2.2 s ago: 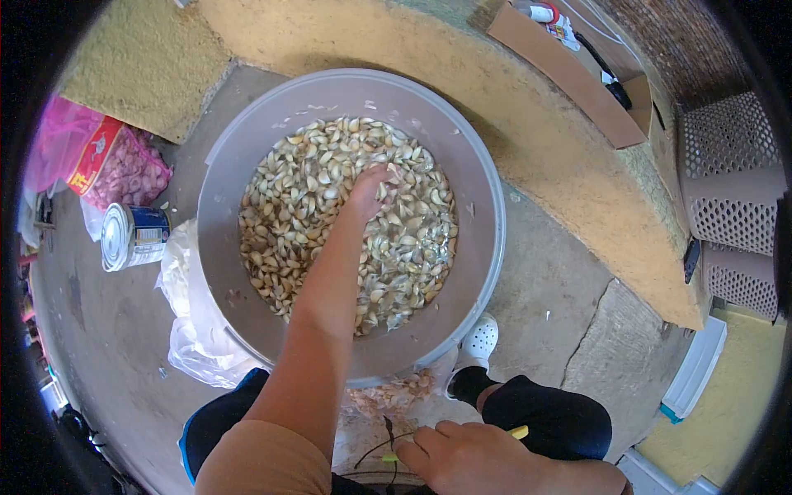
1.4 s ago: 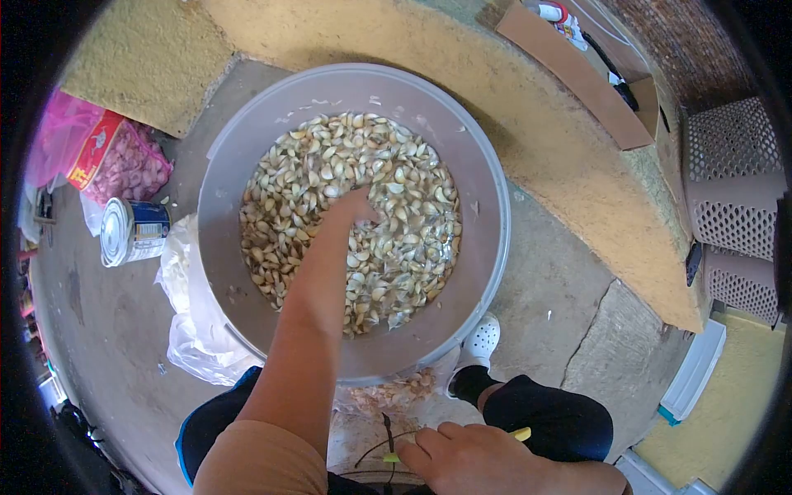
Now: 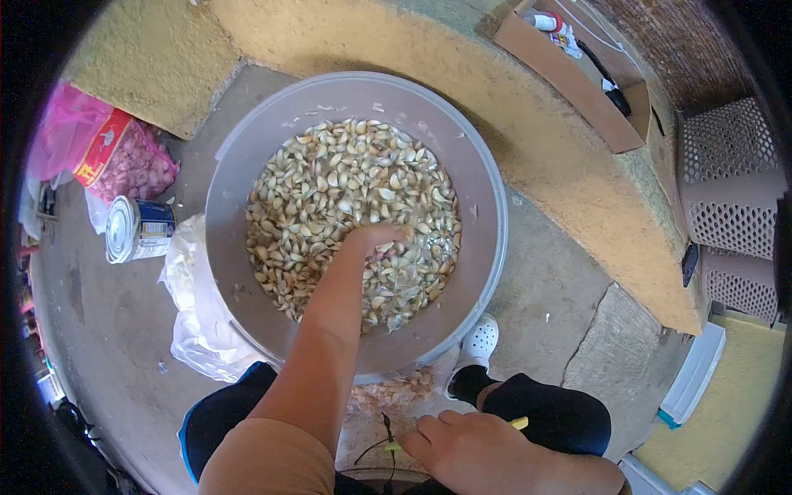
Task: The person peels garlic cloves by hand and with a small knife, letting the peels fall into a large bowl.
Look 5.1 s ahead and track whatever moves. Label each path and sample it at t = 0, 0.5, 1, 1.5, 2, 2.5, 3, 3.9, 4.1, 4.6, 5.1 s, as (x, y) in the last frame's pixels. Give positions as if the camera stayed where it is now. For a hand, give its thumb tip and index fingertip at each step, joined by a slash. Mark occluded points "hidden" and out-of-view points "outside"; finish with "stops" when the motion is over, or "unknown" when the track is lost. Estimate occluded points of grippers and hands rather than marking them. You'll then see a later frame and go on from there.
yellow-green utility knife: (460, 434) (476, 400) (463, 357) (447, 450) (447, 439) (444, 454) (511, 407) (467, 429) (468, 439) (449, 457) (473, 474)
garlic clove: hidden hidden (381, 292) (359, 441) (352, 429) (362, 452) (367, 457) (383, 421) (384, 421) (367, 444) (398, 464)
left hand: (410, 240)/(404, 241) (410, 219)/(412, 232) (369, 293)/(381, 254) (350, 457)/(357, 435) (331, 436)/(342, 423) (332, 478)/(346, 444) (360, 488)/(381, 427) (353, 455)/(356, 414) (341, 436)/(342, 410) (330, 436)/(320, 419) (263, 385)/(262, 352)
right hand: (434, 459)/(429, 445) (475, 407)/(456, 387) (432, 343)/(433, 323) (387, 444)/(388, 420) (388, 424)/(390, 414) (384, 444)/(385, 417) (482, 382)/(467, 374) (392, 430)/(396, 387) (389, 442)/(397, 402) (373, 464)/(370, 424) (405, 484)/(387, 431)

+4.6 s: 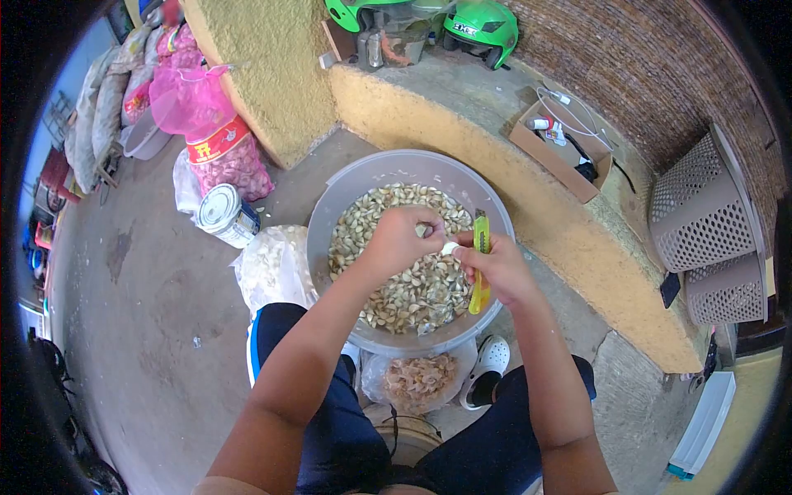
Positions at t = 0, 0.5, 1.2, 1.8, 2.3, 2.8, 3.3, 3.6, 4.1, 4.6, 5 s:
yellow-green utility knife: (481, 260) (492, 260) (483, 259) (484, 262) (483, 266) (495, 263) (490, 268) (489, 263) (493, 261) (497, 258) (499, 259)
garlic clove: (450, 249) (463, 250) (461, 231) (461, 234) (474, 225) (488, 219) (465, 225) (462, 233) (469, 237) (458, 221) (394, 176)
left hand: (439, 239)/(437, 232) (418, 219)/(416, 215) (449, 232)/(448, 223) (450, 237)/(446, 229) (454, 245)/(454, 238) (448, 237)/(438, 232) (459, 231)/(458, 216) (457, 232)/(451, 228) (461, 231)/(458, 233) (448, 212)/(456, 223) (381, 168)/(385, 185)
right hand: (453, 252)/(451, 247) (467, 250)/(460, 236) (463, 240)/(464, 229) (461, 245)/(465, 240) (478, 230)/(476, 232) (498, 221)/(486, 215) (477, 235)/(471, 237) (468, 238)/(465, 229) (476, 244)/(474, 227) (482, 239)/(479, 223) (486, 246)/(481, 235)

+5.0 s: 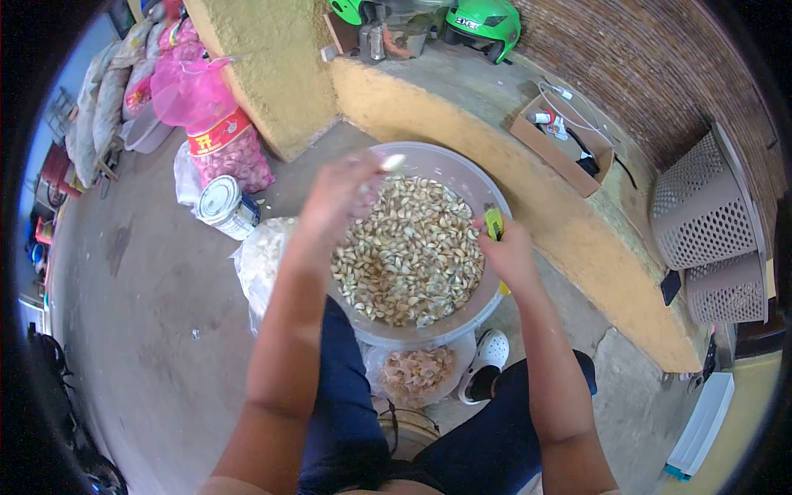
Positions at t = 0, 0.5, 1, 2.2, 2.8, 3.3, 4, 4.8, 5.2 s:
yellow-green utility knife: (499, 249) (487, 268) (475, 272) (502, 254) (490, 255) (507, 245) (514, 246) (510, 251) (508, 250)
garlic clove: hidden hidden (276, 274) (449, 232) (456, 238) (478, 209) (478, 221) (468, 241) (470, 232)
garlic clove: hidden hidden (272, 278) (435, 231) hidden hidden hidden (433, 253) (440, 249)
left hand: (380, 154)/(383, 171) (263, 325)/(253, 330) (273, 252)/(287, 251) (446, 207)/(467, 207) (463, 221)/(474, 211) (477, 212)/(476, 209) (467, 215)/(472, 221) (468, 229)/(468, 251) (467, 218)/(472, 245)
right hand: (485, 236)/(480, 225) (469, 260)/(474, 242) (445, 263)/(457, 263) (481, 227)/(479, 233) (466, 228)/(464, 230) (490, 214)/(491, 211) (494, 218)/(492, 218) (490, 243)/(493, 240) (486, 237)/(490, 233)

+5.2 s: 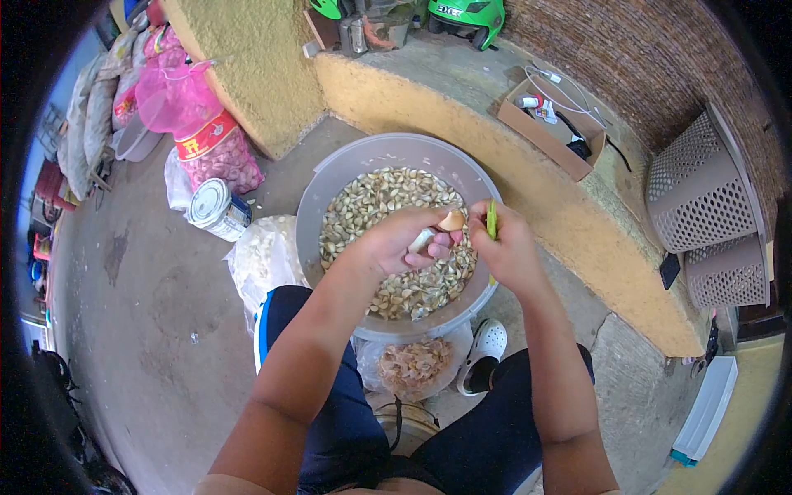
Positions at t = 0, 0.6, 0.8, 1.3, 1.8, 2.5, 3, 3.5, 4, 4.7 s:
yellow-green utility knife: (493, 238) (479, 244) (486, 247) (491, 247) (491, 247) (475, 257) (494, 239) (493, 234) (482, 239) (488, 243)
garlic clove: (452, 220) (455, 194) (459, 193) (464, 201) (462, 201) (462, 198) (465, 195) (467, 212) (456, 226) (458, 217)
garlic clove: (421, 240) (413, 200) (417, 200) (421, 204) (418, 204) (415, 202) hidden hidden hidden hidden
left hand: (448, 206)/(455, 234) (447, 195)/(449, 188) (451, 207)/(450, 187) (456, 218)/(455, 194) (453, 218)/(454, 194) (449, 215)/(453, 194) (453, 200)/(457, 188) (456, 216)/(458, 201) (450, 232)/(452, 226) (449, 207)/(444, 206)
right hand: (469, 225)/(473, 221) (467, 215)/(461, 215) (473, 212)/(468, 219) (469, 210)/(475, 232) (471, 207)/(475, 234) (445, 231)/(454, 256) (472, 209)/(470, 201) (466, 223)/(470, 211) (459, 241)/(476, 229) (460, 225)/(460, 220)

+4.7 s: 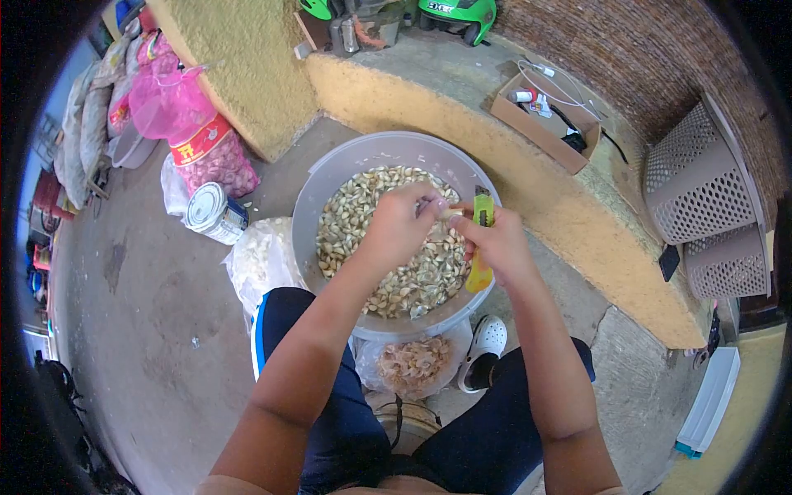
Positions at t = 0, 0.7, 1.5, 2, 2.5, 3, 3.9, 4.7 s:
yellow-green utility knife: (481, 239) (487, 232) (483, 236) (471, 244) (473, 259) (462, 256) (498, 254) (490, 252)
garlic clove: (450, 214) (458, 198) (456, 211) (431, 219) hidden hidden hidden hidden
left hand: (441, 204)/(436, 203) (441, 207)/(439, 222) (435, 196)/(431, 189) (423, 230)/(420, 213) (271, 344)/(260, 343) (246, 306)/(254, 304) (457, 213)/(457, 209) (454, 229)/(451, 216)
right hand: (452, 222)/(453, 216) (463, 205)/(461, 196) (466, 218)/(455, 199) (448, 221)/(443, 211) (450, 232)/(444, 230) (445, 223)/(445, 230) (473, 226)/(475, 217) (480, 220)/(471, 219)

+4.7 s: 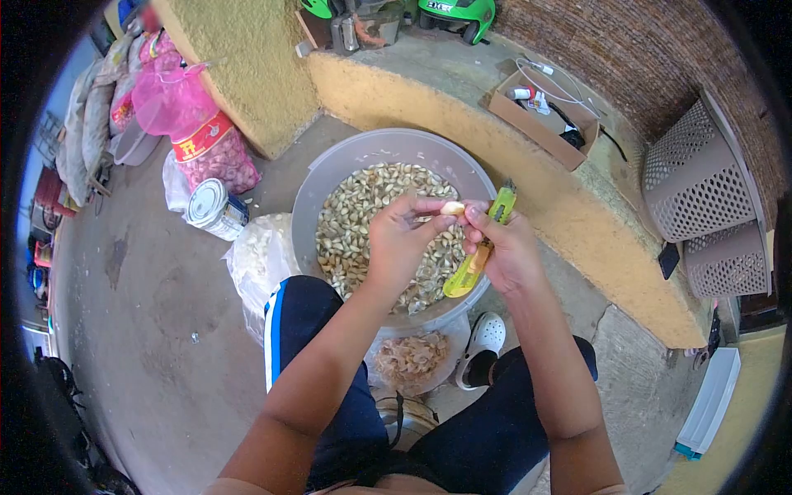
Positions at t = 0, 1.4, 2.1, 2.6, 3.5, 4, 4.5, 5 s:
yellow-green utility knife: (483, 240) (484, 231) (477, 235) (478, 239) (453, 266) (426, 333) (456, 283) (475, 293)
garlic clove: (453, 209) (448, 205) (436, 204) (436, 221) (285, 216) hidden hidden hidden
left hand: (448, 218)/(445, 205) (445, 212)/(442, 200) (424, 201)/(428, 195) (425, 209)/(443, 213) (283, 224)/(284, 214) (259, 333)/(257, 333) (260, 235)/(256, 246) (352, 201)/(349, 200)
right hand: (472, 208)/(464, 208) (467, 205)/(467, 206) (444, 219)/(449, 214) (446, 227)/(448, 227) (439, 281)/(442, 272) (420, 349)/(428, 335) (440, 291)/(450, 278) (442, 305)/(451, 290)

